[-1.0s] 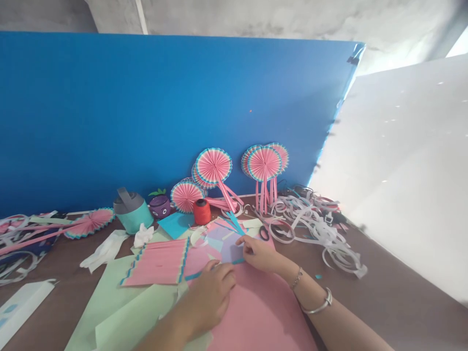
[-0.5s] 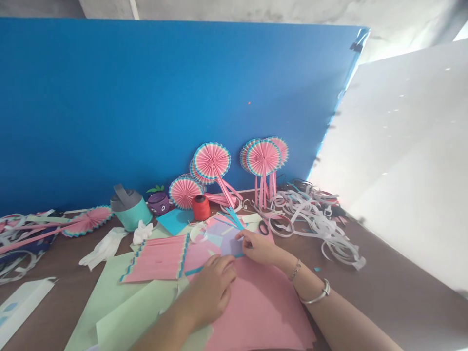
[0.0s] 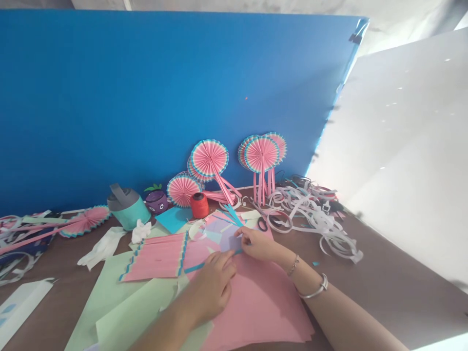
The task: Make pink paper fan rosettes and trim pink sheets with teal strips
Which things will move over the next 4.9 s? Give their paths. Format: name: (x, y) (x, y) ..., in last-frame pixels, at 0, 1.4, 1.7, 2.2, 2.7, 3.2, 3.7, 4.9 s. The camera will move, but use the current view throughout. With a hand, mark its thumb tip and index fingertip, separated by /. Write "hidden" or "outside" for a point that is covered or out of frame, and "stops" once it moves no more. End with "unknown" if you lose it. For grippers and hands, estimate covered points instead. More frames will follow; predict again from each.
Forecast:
pink paper sheet: (235, 287) (235, 286) (236, 287) (237, 286) (237, 287) (236, 287) (237, 286) (236, 273)
teal paper strip: (216, 260) (215, 260) (216, 260) (219, 257) (219, 258) (218, 258) (220, 257) (219, 242)
left hand: (223, 282)/(236, 278) (226, 282)/(238, 279) (226, 281)/(238, 280) (227, 281)/(240, 276) (226, 281)/(237, 279) (226, 281)/(237, 278) (227, 280)/(238, 275) (212, 248)/(216, 243)
right hand: (247, 246)/(235, 238) (248, 248)/(235, 239) (248, 247)/(236, 237) (258, 244)/(245, 236) (261, 244)/(248, 236) (260, 243)/(248, 236) (259, 244)/(255, 243) (253, 224)/(250, 229)

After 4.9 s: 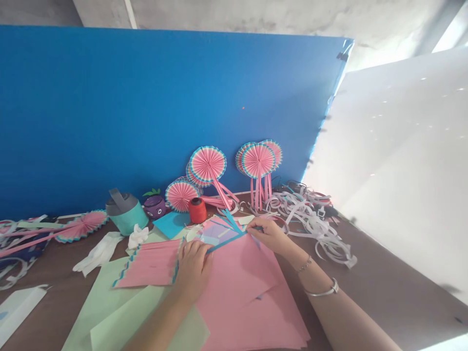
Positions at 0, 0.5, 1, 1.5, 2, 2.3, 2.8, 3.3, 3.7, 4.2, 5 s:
pink paper sheet: (233, 279) (233, 278) (232, 277) (233, 277) (233, 276) (233, 276) (237, 275) (234, 281) (231, 280) (235, 276) (233, 267)
teal paper strip: (216, 248) (217, 248) (217, 248) (218, 248) (217, 248) (218, 249) (224, 246) (225, 249) (220, 249) (221, 247) (227, 240)
left hand: (209, 254)/(213, 249) (208, 252)/(210, 259) (209, 253)/(212, 261) (209, 253)/(210, 262) (209, 253)/(210, 262) (211, 254)/(212, 262) (211, 253)/(218, 242) (209, 252)/(218, 232) (209, 252)/(216, 232) (217, 257)/(212, 231) (224, 280)/(224, 281)
right hand: (250, 229)/(247, 234) (252, 230)/(247, 233) (250, 227)/(247, 233) (251, 229)/(245, 232) (249, 228)/(245, 234) (249, 229)/(245, 233) (251, 222)/(247, 222) (248, 224)/(246, 226) (252, 243)/(243, 234) (258, 238)/(248, 228) (261, 218)/(256, 225)

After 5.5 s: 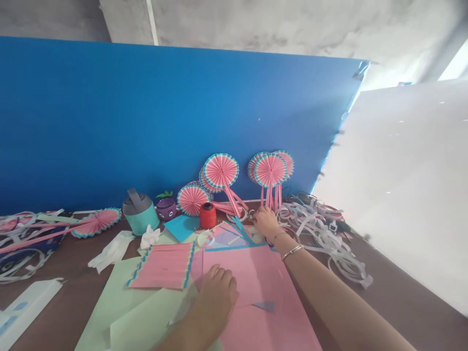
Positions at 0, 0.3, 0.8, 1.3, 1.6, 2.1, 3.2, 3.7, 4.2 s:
pale green paper strip: hidden (251, 201) (221, 255) (225, 252) (225, 252) (227, 252) (228, 249) (230, 250) (230, 252)
left hand: (233, 290)/(234, 288) (238, 291)/(247, 283) (212, 249)/(213, 255) (204, 251)/(204, 257) (201, 251)/(204, 253) (210, 257)/(217, 259) (204, 250)/(204, 254) (203, 254)/(204, 257) (203, 255)/(205, 260)
right hand: (255, 219)/(252, 223) (254, 204)/(250, 205) (227, 256)/(225, 262) (235, 250)/(230, 251) (237, 248)/(231, 247) (233, 248)/(229, 245) (235, 245)/(232, 243) (237, 247)/(233, 243) (241, 250)/(234, 245)

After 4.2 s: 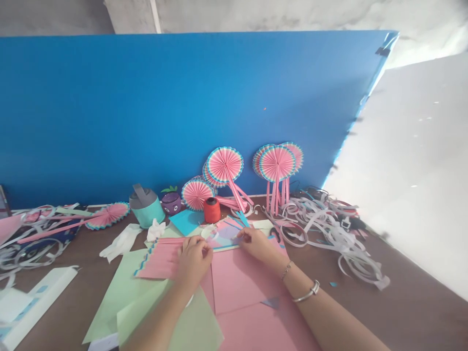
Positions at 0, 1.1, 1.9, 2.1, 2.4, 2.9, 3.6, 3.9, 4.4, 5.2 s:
pink paper sheet: (246, 274) (246, 274) (246, 274) (246, 274) (246, 274) (246, 274) (246, 274) (245, 275) (246, 277) (245, 295)
teal paper strip: (239, 246) (239, 246) (239, 246) (239, 246) (239, 246) (239, 246) (239, 246) (241, 244) (238, 247) (235, 261)
pale green paper strip: (235, 247) (235, 248) (235, 247) (235, 247) (236, 247) (238, 247) (239, 247) (239, 247) (236, 250) (236, 263)
left hand: (207, 249)/(209, 254) (207, 250)/(209, 254) (207, 251)/(209, 254) (207, 250)/(209, 252) (207, 251)/(209, 253) (207, 251)/(209, 253) (206, 251)/(209, 253) (211, 250)/(218, 249) (238, 283)/(248, 274) (240, 290)/(251, 279)
right hand: (246, 245)/(238, 239) (247, 244)/(238, 239) (246, 244)/(237, 240) (247, 243)/(238, 238) (249, 244)/(242, 236) (252, 243)/(247, 236) (263, 232)/(258, 231) (245, 232)/(239, 232) (242, 235)/(242, 240) (270, 225)/(261, 231)

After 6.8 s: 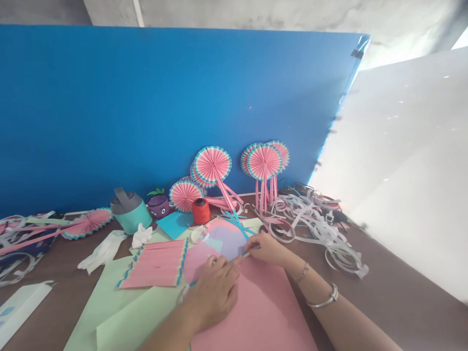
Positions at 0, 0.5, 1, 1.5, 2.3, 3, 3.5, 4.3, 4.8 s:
pink paper sheet: (234, 299) (234, 299) (235, 299) (235, 298) (235, 291) (227, 304) (226, 303) (229, 283) (218, 275)
teal paper strip: (222, 266) (222, 267) (223, 266) (223, 266) (220, 261) (209, 271) (209, 272) (210, 261) (191, 279)
pale green paper strip: (235, 260) (239, 259) (240, 259) (240, 258) (237, 253) (228, 260) (228, 260) (218, 250) (193, 280)
left hand: (235, 284)/(244, 274) (234, 284)/(243, 276) (235, 283)/(244, 274) (234, 284)/(243, 276) (230, 277)/(235, 282) (224, 261)/(227, 265) (221, 263)/(225, 267) (214, 252)/(215, 259) (190, 239)/(192, 245)
right hand: (255, 251)/(244, 254) (258, 250)/(250, 252) (261, 250)/(254, 253) (259, 248)/(257, 252) (252, 248)/(254, 249) (244, 253)/(245, 255) (247, 252)/(245, 259) (252, 228)/(255, 239) (242, 264)/(241, 255)

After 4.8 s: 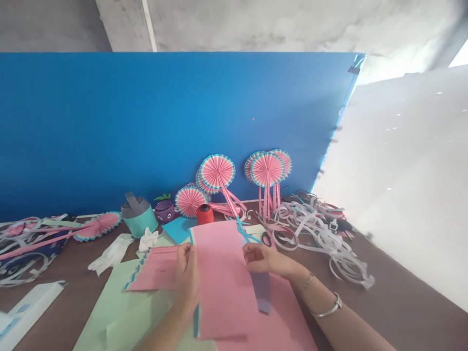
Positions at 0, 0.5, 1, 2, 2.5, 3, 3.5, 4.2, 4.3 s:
pink paper sheet: (222, 280) (246, 287) (245, 289) stops
teal paper strip: (196, 283) (251, 322) (251, 321) (247, 324) stops
pale green paper strip: (198, 283) (251, 319) (251, 316) (247, 319) stops
roll of white double-sided tape: (284, 238) (284, 238) (268, 240) (237, 244) (234, 251) (265, 243) (277, 238) stops
left hand: (195, 244)/(197, 250) (204, 250)/(204, 241) (230, 293)/(242, 280) (229, 275)/(231, 247) (216, 257)/(217, 261) (194, 243)/(189, 241) (195, 242)/(184, 238) (197, 243)/(187, 241) (197, 243)/(187, 241)
right hand: (246, 270)/(244, 261) (254, 258)/(241, 256) (271, 234)/(273, 238) (235, 258)/(237, 262) (234, 262)/(238, 268) (253, 239)/(254, 251) (265, 239)/(279, 251) (271, 243)/(281, 250) (271, 243)/(281, 250)

